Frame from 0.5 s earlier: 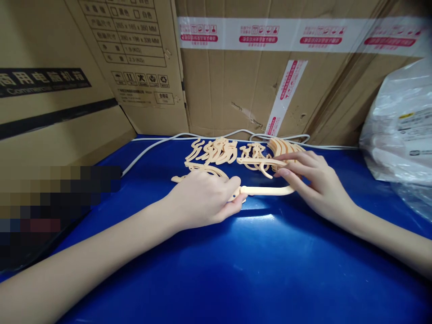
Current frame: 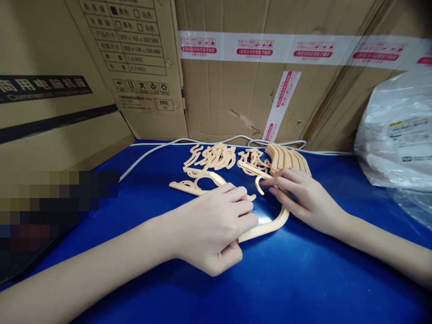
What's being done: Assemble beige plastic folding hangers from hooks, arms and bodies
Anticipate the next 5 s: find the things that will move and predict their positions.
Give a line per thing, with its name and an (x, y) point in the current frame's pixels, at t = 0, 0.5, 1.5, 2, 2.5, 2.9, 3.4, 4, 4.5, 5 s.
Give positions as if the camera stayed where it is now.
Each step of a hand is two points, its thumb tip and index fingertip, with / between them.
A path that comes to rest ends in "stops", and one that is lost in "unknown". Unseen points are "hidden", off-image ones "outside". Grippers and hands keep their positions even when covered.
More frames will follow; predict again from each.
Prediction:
beige folding hanger body with hook: (270, 202) (270, 199) (270, 202) (269, 208) (280, 240) (287, 252) (265, 248) (243, 226) (237, 212) (235, 216)
beige curved hanger arm: (251, 198) (251, 198) (251, 198) (251, 198) (251, 198) (248, 204) (292, 186) (292, 210) (290, 217) (267, 232)
left hand: (235, 234)/(234, 237) (233, 212)/(240, 222) (250, 231)/(249, 230) (251, 227)/(257, 226) (255, 255)/(264, 256) (254, 271)/(275, 270) (250, 212)/(249, 219) (240, 211)/(237, 210) (230, 198)/(226, 200) (231, 198)/(227, 201)
right hand: (274, 190)/(262, 187) (275, 185)/(268, 184) (276, 191)/(264, 190) (274, 203)/(263, 203) (276, 199)/(258, 198) (264, 205)/(258, 203) (302, 160)/(299, 161) (275, 184)/(267, 183) (273, 203)/(262, 202) (267, 233)/(255, 222)

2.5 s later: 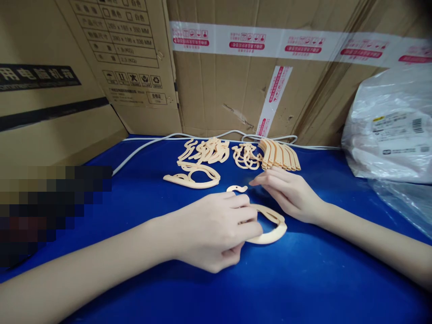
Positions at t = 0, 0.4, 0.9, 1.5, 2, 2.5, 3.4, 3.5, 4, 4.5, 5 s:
beige folding hanger body with hook: (267, 225) (272, 235) (253, 232) (233, 214) (229, 202) (227, 206) (234, 210) (236, 209) (242, 194) (242, 191) (244, 190)
beige curved hanger arm: (236, 189) (238, 194) (279, 176) (277, 197) (275, 203) (254, 217) (275, 186) (281, 190) (263, 175) (270, 185) (268, 184)
left hand: (243, 239)/(252, 240) (242, 252)/(261, 252) (239, 200)/(238, 207) (231, 201)/(229, 200) (222, 190)/(219, 192) (223, 189)/(219, 192) (246, 222)/(239, 217) (246, 221)/(239, 219) (248, 202)/(243, 205) (247, 197)/(246, 197) (245, 198)/(252, 190)
right hand: (264, 189)/(248, 188) (253, 195)/(248, 194) (289, 152)/(287, 153) (264, 175)/(257, 175) (263, 193)/(252, 192) (255, 219)/(245, 210) (264, 176)/(265, 180) (269, 169)/(268, 180) (265, 175)/(267, 187) (256, 189)/(259, 188) (254, 190)/(259, 187)

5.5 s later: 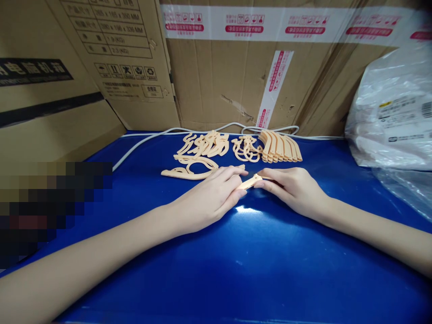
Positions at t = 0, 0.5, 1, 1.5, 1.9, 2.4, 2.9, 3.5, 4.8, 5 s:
beige folding hanger body with hook: (244, 184) (246, 187) (244, 185) (244, 186) (245, 189) (245, 190) (245, 191) (244, 190) (247, 192) (248, 192)
beige curved hanger arm: (265, 178) (264, 183) (269, 179) (267, 182) (267, 184) (266, 186) (271, 189) (271, 189) (273, 191) (274, 192)
left hand: (244, 191)/(253, 181) (246, 197)/(255, 187) (244, 192)/(252, 181) (245, 196)/(253, 184) (246, 199)/(255, 189) (247, 200)/(250, 194) (248, 201)/(251, 195) (248, 201)/(249, 197) stops
right hand: (257, 183)/(255, 185) (261, 191)/(257, 184) (258, 184)/(257, 187) (255, 191)/(262, 194) (259, 191)/(259, 192) (259, 191)/(263, 187) (260, 193)/(255, 186) (259, 193)/(254, 185) (258, 197)/(279, 198) (258, 199)/(281, 198)

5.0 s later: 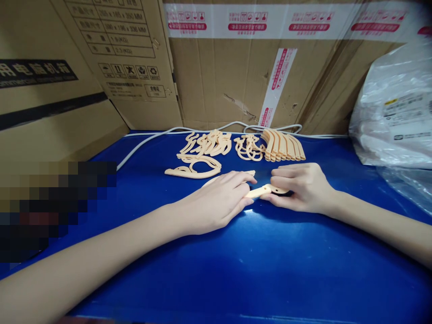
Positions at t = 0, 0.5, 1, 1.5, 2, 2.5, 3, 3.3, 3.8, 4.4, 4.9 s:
beige folding hanger body with hook: (252, 191) (253, 195) (245, 205) (244, 202) (240, 197) (241, 194) (244, 192) (245, 193) (242, 193) (265, 198) (259, 199)
beige curved hanger arm: (278, 190) (283, 196) (298, 214) (278, 197) (263, 198) (261, 193) (256, 191) (247, 198) (245, 201) (272, 190) (264, 189)
left hand: (253, 201)/(254, 197) (255, 202)/(252, 208) (244, 192)/(257, 184) (249, 188)/(250, 182) (243, 188)/(248, 183) (244, 190)/(246, 186) (239, 184)/(248, 184) (230, 186)/(249, 184) (228, 179)/(246, 179) (246, 197)/(250, 178) (254, 224)/(254, 178)
right hand: (262, 197)/(285, 197) (265, 203)/(287, 202) (281, 238)/(301, 222) (274, 236)/(257, 196) (259, 216)/(255, 206) (259, 206)/(251, 200) (266, 197)/(253, 192) (267, 193)/(254, 189) (264, 187)/(258, 183) (265, 172)/(263, 175) (267, 170)/(267, 187)

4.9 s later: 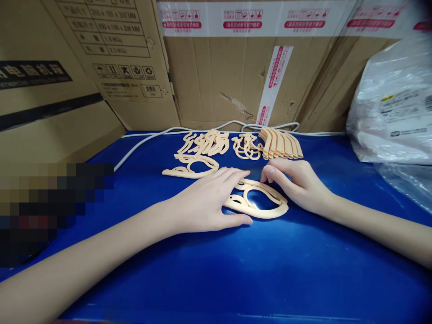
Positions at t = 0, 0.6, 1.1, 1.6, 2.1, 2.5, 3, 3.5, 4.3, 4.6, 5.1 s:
beige folding hanger body with hook: (257, 198) (243, 207) (199, 167) (196, 165) stops
beige curved hanger arm: (262, 188) (250, 196) hidden hidden hidden hidden hidden hidden hidden hidden hidden
left hand: (252, 223)/(252, 177) (244, 234)/(248, 192) (198, 179)/(208, 156) (194, 176)/(205, 150) (182, 178)/(187, 152) (181, 176)/(190, 152) (183, 174)/(191, 151) (183, 174)/(191, 151) (176, 172)/(186, 142) (168, 158)/(174, 149) (179, 154)/(179, 152)
right hand: (264, 169)/(265, 185) (261, 170)/(262, 185) (258, 185)/(256, 189) stops

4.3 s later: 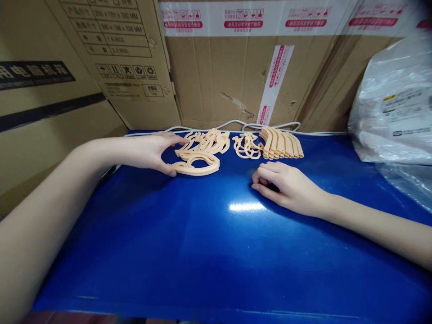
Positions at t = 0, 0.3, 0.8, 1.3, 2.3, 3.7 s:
left hand: (177, 170)/(186, 141) (168, 157)/(175, 148) (179, 153)/(180, 151) (181, 152)/(179, 154) (168, 168)/(166, 170) (236, 190)/(240, 183)
right hand: (256, 186)/(259, 189) (256, 186)/(259, 189) (256, 186)/(259, 189) (255, 186)/(259, 189) (255, 186)/(259, 189) (265, 165)/(266, 168)

